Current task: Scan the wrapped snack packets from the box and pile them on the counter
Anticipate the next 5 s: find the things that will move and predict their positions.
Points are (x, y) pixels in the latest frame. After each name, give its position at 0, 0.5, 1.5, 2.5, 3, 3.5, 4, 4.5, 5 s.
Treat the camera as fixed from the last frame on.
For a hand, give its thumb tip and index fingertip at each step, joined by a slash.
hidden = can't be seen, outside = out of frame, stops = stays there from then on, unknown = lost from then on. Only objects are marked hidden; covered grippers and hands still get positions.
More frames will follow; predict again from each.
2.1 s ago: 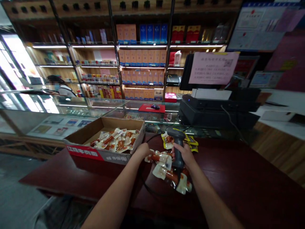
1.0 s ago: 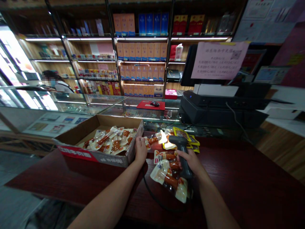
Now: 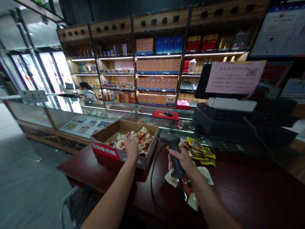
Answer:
black handheld barcode scanner: (175, 158) (170, 158) (201, 164) (198, 166) (193, 169) (194, 168) (190, 164) (167, 153) (187, 158)
clear and white meat snack packet: hidden hidden (175, 151) (173, 143) (176, 144) (176, 144) (169, 135) (129, 136) hidden
right hand: (169, 149)/(168, 149) (165, 152)/(165, 152) (196, 159)/(195, 159) (194, 163)/(190, 160) (188, 166)/(186, 163) (189, 165)/(187, 164) (185, 159)/(183, 158) (162, 148)/(160, 147) (182, 152)/(183, 155)

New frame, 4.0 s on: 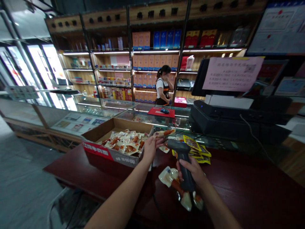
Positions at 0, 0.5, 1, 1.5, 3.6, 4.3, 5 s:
black handheld barcode scanner: (184, 164) (160, 153) (182, 157) (193, 159) (193, 160) (161, 153) (193, 164)
clear and white meat snack packet: (164, 134) (122, 135) hidden hidden hidden hidden hidden
clear and white meat snack packet: (165, 146) (165, 146) (165, 146) (166, 145) (165, 145) (114, 134) hidden
left hand: (156, 135)/(158, 136) (126, 137)/(124, 131) (160, 145)/(160, 141) (166, 153)/(161, 146) (159, 144)/(156, 145) (117, 134)/(116, 131) (177, 188)/(186, 168)
right hand: (179, 159)/(177, 158) (155, 149)/(154, 147) (177, 152)/(178, 155) (189, 155)/(187, 155) (188, 155)/(189, 162) (154, 149)/(155, 148) (188, 152)/(188, 156)

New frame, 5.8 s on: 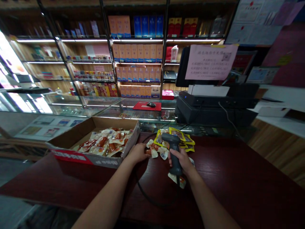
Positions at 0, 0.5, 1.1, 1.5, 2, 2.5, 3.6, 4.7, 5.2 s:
black handheld barcode scanner: (174, 153) (175, 154) (173, 156) (174, 156) (166, 154) (140, 154) (178, 152) (179, 153) (172, 152)
clear and white meat snack packet: (151, 151) (150, 146) (143, 135) (144, 135) (135, 129) (104, 137) hidden hidden hidden
clear and white meat snack packet: (158, 149) (156, 149) (156, 149) (156, 149) (156, 149) hidden (160, 150) (150, 137) (143, 133)
left hand: (149, 156)/(147, 149) (150, 139)/(149, 140) (141, 136)/(139, 134) (141, 136)/(139, 136) (131, 132)/(131, 130) (95, 140)/(98, 134) (154, 151)/(149, 148) (140, 136)/(140, 136) (137, 133)/(136, 130)
right hand: (170, 149)/(170, 153) (170, 150)/(169, 150) (169, 152)/(169, 154) (169, 151)/(170, 156) (159, 150)/(161, 155) (132, 151)/(134, 149) (172, 148)/(173, 148) (173, 149)/(173, 149) (167, 147)/(168, 151)

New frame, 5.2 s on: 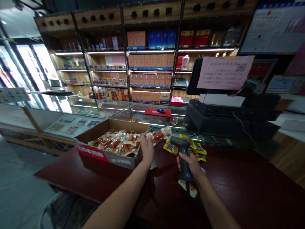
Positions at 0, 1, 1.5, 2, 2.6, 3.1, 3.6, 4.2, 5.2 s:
black handheld barcode scanner: (183, 158) (164, 155) (192, 159) (192, 159) (186, 159) (186, 159) (182, 160) (154, 150) (198, 157)
clear and white meat snack packet: (191, 185) (191, 185) (192, 186) (166, 165) (158, 143) (159, 144) (159, 142) (113, 136) hidden
left hand: (150, 136)/(148, 133) (133, 138)/(130, 130) (191, 178)/(189, 176) (163, 169)/(159, 164) (158, 148)/(155, 144) (158, 148)/(155, 145) (159, 147)/(157, 143) (123, 134)/(120, 130) (183, 139)/(181, 144)
right hand: (178, 152)/(179, 156) (159, 150)/(159, 149) (192, 156)/(184, 155) (190, 155)/(186, 157) (182, 154)/(181, 155) (182, 155)/(181, 155) (177, 154)/(176, 156) (147, 145)/(147, 144) (195, 153)/(194, 152)

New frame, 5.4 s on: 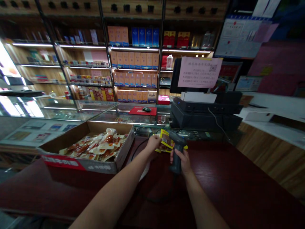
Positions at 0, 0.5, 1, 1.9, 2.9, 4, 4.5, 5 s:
black handheld barcode scanner: (178, 153) (166, 159) (168, 158) (139, 152) (171, 155) (167, 156) (166, 157) (151, 152)
yellow snack packet: (166, 139) (143, 135) (145, 135) (111, 132) (121, 139) (121, 139) (121, 139) hidden
yellow snack packet: hidden (152, 144) (152, 144) (152, 144) (156, 144) (148, 136) (147, 136) (123, 128)
left hand: (164, 138)/(160, 140) (139, 140)/(136, 143) (141, 140)/(137, 144) (103, 133)/(100, 134) (152, 144)/(149, 147) (143, 140)/(142, 142) (141, 138)/(141, 141) (112, 130)/(112, 134)
right hand: (175, 149)/(174, 148) (163, 157)/(161, 154) (164, 156)/(162, 154) (133, 149)/(133, 147) (166, 151)/(166, 151) (162, 153)/(163, 158) (162, 154)/(163, 157) (146, 147)/(145, 145)

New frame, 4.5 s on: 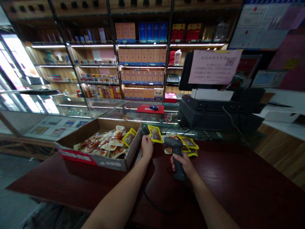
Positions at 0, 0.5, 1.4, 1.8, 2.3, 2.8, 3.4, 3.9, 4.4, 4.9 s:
black handheld barcode scanner: (177, 157) (162, 152) (168, 154) (184, 154) (181, 154) (181, 155) (180, 155) (164, 151) (147, 151) (175, 153)
yellow snack packet: (155, 134) (131, 125) (129, 136) stops
clear and white meat snack packet: hidden hidden hidden (169, 141) (153, 137) (153, 138) (153, 138) (133, 126) (115, 133) (115, 133)
clear and white meat snack packet: hidden hidden hidden (172, 148) (158, 145) stops
left hand: (150, 137)/(150, 139) (122, 128)/(121, 131) (151, 139)/(150, 140) (169, 139)/(168, 143) (147, 139)/(146, 140) (147, 138)/(146, 139) (147, 139)/(147, 140) (125, 128)/(124, 127) (108, 133)/(101, 127) (156, 142)/(153, 138)
right hand: (172, 154)/(173, 157) (157, 147)/(156, 144) (163, 150)/(162, 149) (181, 150)/(180, 149) (177, 151)/(175, 149) (176, 151)/(176, 150) (176, 151)/(175, 149) (158, 146)/(158, 145) (141, 148)/(142, 146) (170, 150)/(169, 148)

